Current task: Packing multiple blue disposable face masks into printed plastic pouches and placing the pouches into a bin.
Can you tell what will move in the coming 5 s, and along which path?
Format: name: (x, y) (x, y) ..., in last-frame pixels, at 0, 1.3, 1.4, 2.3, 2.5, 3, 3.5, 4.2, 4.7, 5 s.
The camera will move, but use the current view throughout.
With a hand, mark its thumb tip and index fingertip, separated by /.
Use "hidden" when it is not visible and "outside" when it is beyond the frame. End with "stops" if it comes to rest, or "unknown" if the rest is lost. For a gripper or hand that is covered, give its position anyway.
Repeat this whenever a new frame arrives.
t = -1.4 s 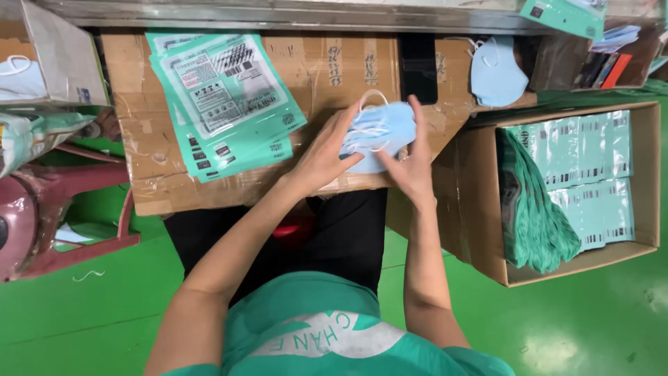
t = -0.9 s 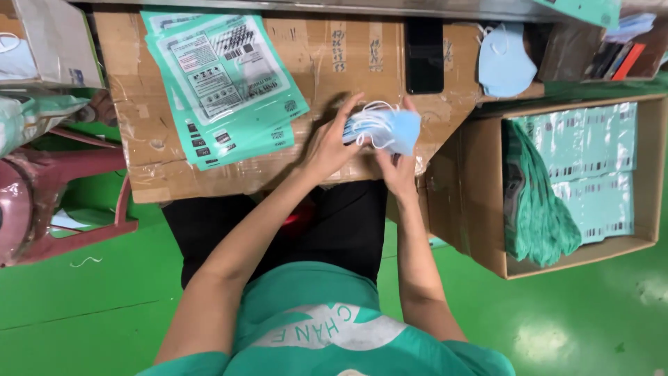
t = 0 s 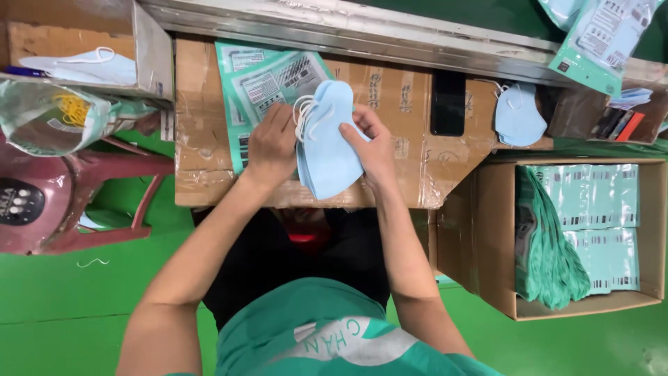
stack of blue face masks: (330, 141) (348, 161) (340, 162) (382, 147) (412, 158) (370, 195) (386, 180) (374, 193) (412, 65) outside
green printed plastic pouch: (282, 92) (342, 89) (325, 98) (363, 139) (395, 156) (373, 185) (392, 176) (389, 186) (421, 56) outside
left hand: (301, 129)/(303, 116) (332, 149)/(301, 116) (319, 139)/(302, 117) (372, 194)/(383, 175) (360, 175)/(371, 157) (304, 144)/(303, 138) (319, 147)/(327, 144) (319, 162)/(323, 160) (308, 32)/outside outside
right hand: (343, 125)/(350, 105) (364, 150)/(373, 137) (353, 154)/(368, 133) (377, 169)/(392, 155) (371, 173)/(389, 160) (398, 157)/(402, 156) (368, 176)/(382, 173) (361, 183)/(370, 171) (428, 100)/(426, 91) (391, 101)/(388, 85)

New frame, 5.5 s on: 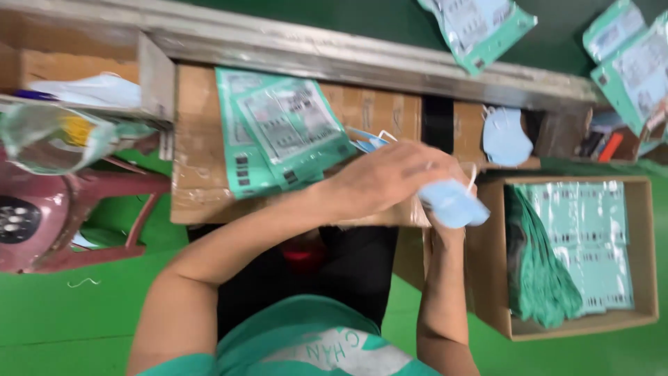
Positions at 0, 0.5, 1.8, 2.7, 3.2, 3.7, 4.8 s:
stack of blue face masks: (438, 193) (407, 185) (324, 155) (336, 171) (348, 139) (324, 145) (347, 189)
green printed plastic pouch: (294, 127) (294, 127) (274, 113) (311, 106) (308, 118) (328, 146) (366, 187)
left hand: (413, 189)/(442, 181) (395, 212)/(391, 144) (290, 143)/(297, 136) (322, 164)/(315, 148) (332, 173)/(324, 157) (366, 234)/(367, 223) (309, 166)/(313, 165)
right hand: (413, 175)/(425, 152) (401, 191)/(448, 157) (351, 147)/(351, 132) (347, 159)/(356, 139) (351, 174)/(342, 169) (361, 174)/(363, 161) (364, 196)/(373, 187)

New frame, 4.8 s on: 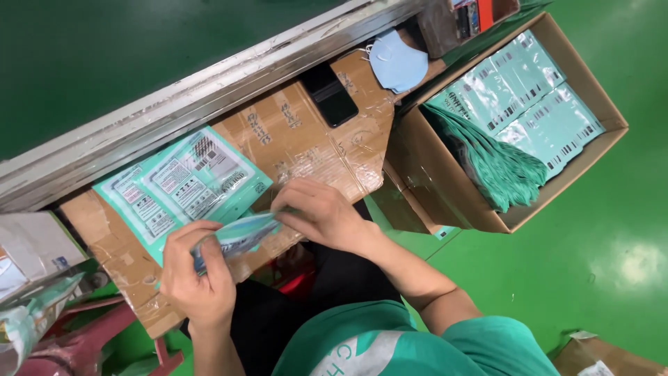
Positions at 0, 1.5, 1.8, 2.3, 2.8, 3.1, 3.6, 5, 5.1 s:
stack of blue face masks: (238, 238) (204, 143) (172, 51) (172, 51) (172, 51) (172, 51) (172, 51) hidden hidden
green printed plastic pouch: (236, 236) (187, 158) (247, 40) stops
stack of blue face masks: hidden hidden hidden hidden hidden outside (155, 91) (306, 162) (318, 145)
green printed plastic pouch: (204, 180) (204, 180) (207, 185) (183, 203) (169, 211) stops
pile of green printed pouches: (172, 201) (172, 201) (182, 208) (180, 209) (168, 217) (175, 219) stops
left hand: (206, 232)/(208, 229) (140, 238)/(130, 224) (153, 236)/(121, 234) (159, 226)/(131, 221) (121, 225)/(64, 221) (38, 139)/outside (193, 89)/(184, 66) (282, 209)/(252, 183) (234, 224)/(228, 211)
right hand: (283, 217)/(283, 206) (273, 142)/(274, 126) (260, 161)/(254, 136) (219, 208)/(228, 167) (255, 162)/(246, 148) (259, 162)/(251, 149) (300, 141)/(299, 103) (330, 148)/(329, 131) (334, 143)/(331, 129)

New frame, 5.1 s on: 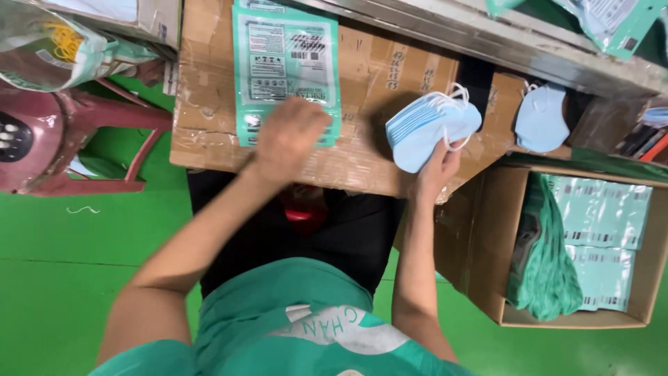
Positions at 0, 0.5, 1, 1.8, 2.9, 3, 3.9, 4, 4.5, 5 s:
stack of blue face masks: (431, 129) (331, 127) (357, 129) (374, 94) (378, 298) (373, 296) (348, 228) (350, 224) (362, 207) (380, 180)
green printed plastic pouch: (287, 73) (285, 62) (345, 37) (346, 83) (383, 269) (377, 267) (332, 203) (328, 204) (321, 226) (380, 167)
left hand: (321, 132)/(331, 118) (304, 105)/(306, 101) (345, 144)/(342, 141) (344, 143)/(333, 122) (359, 229)/(360, 223) (353, 224)/(352, 220) (364, 218)/(357, 211) (360, 213)/(350, 207) (366, 212)/(357, 203) (310, 135)/(318, 129)
right hand: (440, 139)/(446, 125) (356, 114)/(368, 92) (379, 118)/(386, 109) (366, 146)/(365, 128) (436, 235)/(440, 226) (431, 232)/(433, 224) (405, 158)/(412, 160) (397, 161)/(403, 160) (387, 180)/(390, 176) (437, 195)/(450, 173)

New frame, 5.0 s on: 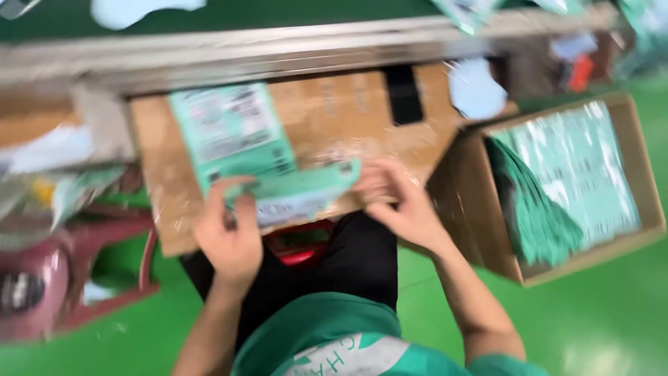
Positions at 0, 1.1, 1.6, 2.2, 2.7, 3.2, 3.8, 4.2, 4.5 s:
stack of blue face masks: (292, 207) outside outside hidden hidden hidden hidden hidden hidden
green printed plastic pouch: (294, 194) outside stops
pile of green printed pouches: (233, 136) (233, 136) (233, 136) (233, 142) (235, 145) (226, 143) (221, 154) stops
right hand: (379, 192)/(382, 169) (345, 141)/(336, 137) (343, 151)/(335, 147) (303, 151)/(300, 135) (278, 134)/(286, 110) (289, 135)/(289, 118) (322, 130)/(301, 119) stops

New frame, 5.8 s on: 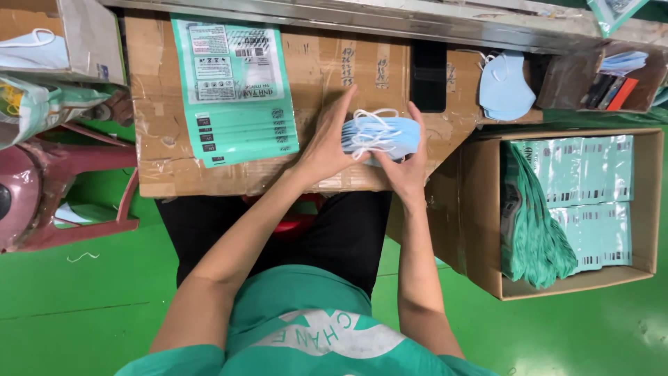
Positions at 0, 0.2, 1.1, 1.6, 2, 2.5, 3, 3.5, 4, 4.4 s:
stack of blue face masks: (380, 136) (375, 127) (270, 114) (304, 120) (303, 121) (296, 79) (313, 148) (292, 176) (291, 182) (294, 185)
green printed plastic pouch: (234, 78) (234, 78) (220, 66) (268, 60) (266, 65) (283, 79) (304, 144) (286, 162) (282, 176) (276, 178)
left hand: (369, 157)/(354, 85) (364, 146)/(352, 95) (248, 102)/(249, 95) (297, 148)/(294, 144) (287, 133)/(280, 120) (316, 177)/(323, 173) (281, 158)/(287, 145) (239, 141)/(243, 127) (261, 152)/(265, 148) (284, 161)/(283, 161)
right hand: (365, 148)/(406, 102) (376, 148)/(396, 116) (310, 99)/(320, 75) (332, 125)/(338, 116) (323, 127)/(345, 108) (328, 130)/(320, 123) (350, 144)/(358, 127) (349, 147)/(350, 142) (315, 173)/(325, 163) (301, 182)/(307, 172)

